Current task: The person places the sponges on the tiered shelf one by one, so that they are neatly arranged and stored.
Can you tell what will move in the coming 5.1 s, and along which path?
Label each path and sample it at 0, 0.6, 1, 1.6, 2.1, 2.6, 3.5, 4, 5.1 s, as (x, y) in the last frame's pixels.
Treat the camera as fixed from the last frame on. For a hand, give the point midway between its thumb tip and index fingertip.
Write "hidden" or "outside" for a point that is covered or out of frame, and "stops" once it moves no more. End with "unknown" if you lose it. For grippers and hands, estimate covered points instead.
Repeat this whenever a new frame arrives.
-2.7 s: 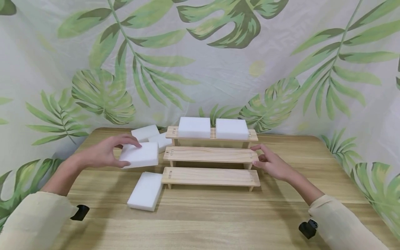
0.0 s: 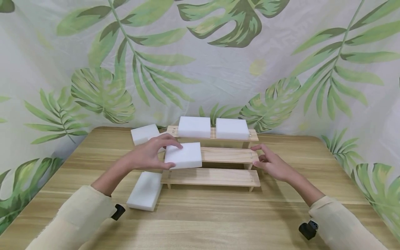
white rectangular sponge: (184, 156) (195, 155) (202, 157) (213, 156) (218, 156) (226, 156) (231, 157) (232, 157) (233, 153)
left hand: (172, 156) (182, 157) (190, 158) (198, 157) (203, 157) (211, 157) (215, 158) (213, 158) (214, 154)

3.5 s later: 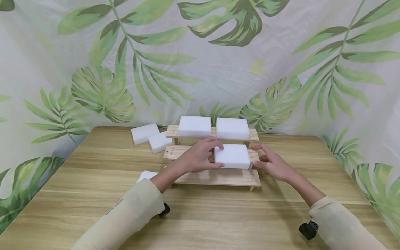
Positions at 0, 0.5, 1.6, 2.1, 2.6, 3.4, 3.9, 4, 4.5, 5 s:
left hand: (215, 158) (214, 157) (215, 154) (215, 153) (215, 152) (215, 152) (214, 152) (212, 152) (196, 150) (167, 151)

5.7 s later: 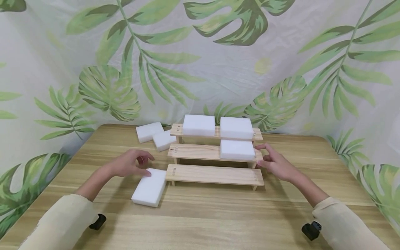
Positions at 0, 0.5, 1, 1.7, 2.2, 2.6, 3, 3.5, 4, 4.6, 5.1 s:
white rectangular sponge: (149, 187) (148, 178) (148, 174) (149, 166) (149, 166) (149, 166) (149, 164) (148, 159) (148, 154) (150, 151) (151, 149)
left hand: (147, 167) (142, 163) (145, 163) (146, 162) (142, 168) (141, 169) (140, 164) (138, 160) (135, 155) (136, 152) (138, 152)

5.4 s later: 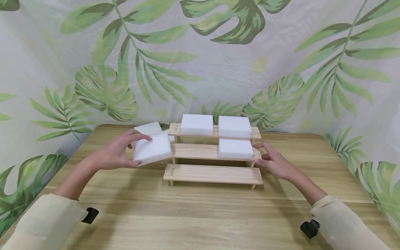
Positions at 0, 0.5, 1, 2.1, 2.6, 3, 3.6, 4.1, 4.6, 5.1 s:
white rectangular sponge: (152, 149) (162, 150) (170, 151) (190, 152) (193, 152) (193, 152) (193, 152) (194, 150) stops
left hand: (140, 153) (149, 153) (157, 152) (175, 153) (178, 153) (178, 153) (177, 153) (176, 152) (177, 149) (178, 149)

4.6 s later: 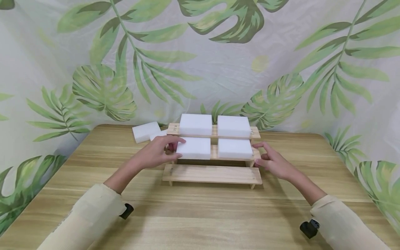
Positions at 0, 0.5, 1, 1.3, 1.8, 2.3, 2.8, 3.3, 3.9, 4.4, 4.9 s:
white rectangular sponge: (158, 134) (158, 134) (158, 134) (158, 134) (158, 134) (158, 134) (158, 134) (160, 141) (158, 146) (153, 153) (150, 153)
left hand: (176, 150) (176, 149) (177, 149) (177, 149) (177, 148) (166, 145) (150, 143) (151, 148) (147, 152) (144, 152) (140, 153)

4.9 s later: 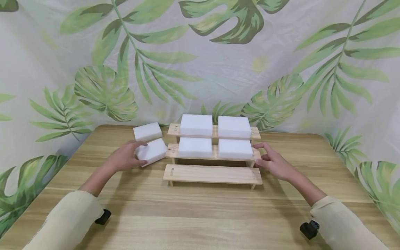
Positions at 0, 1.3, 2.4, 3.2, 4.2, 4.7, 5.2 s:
white rectangular sponge: (151, 152) (143, 145) (156, 144) (178, 149) (205, 162) (218, 170) (228, 175)
left hand: (141, 153) (130, 146) (143, 147) (166, 153) (190, 164) (201, 171) (211, 179)

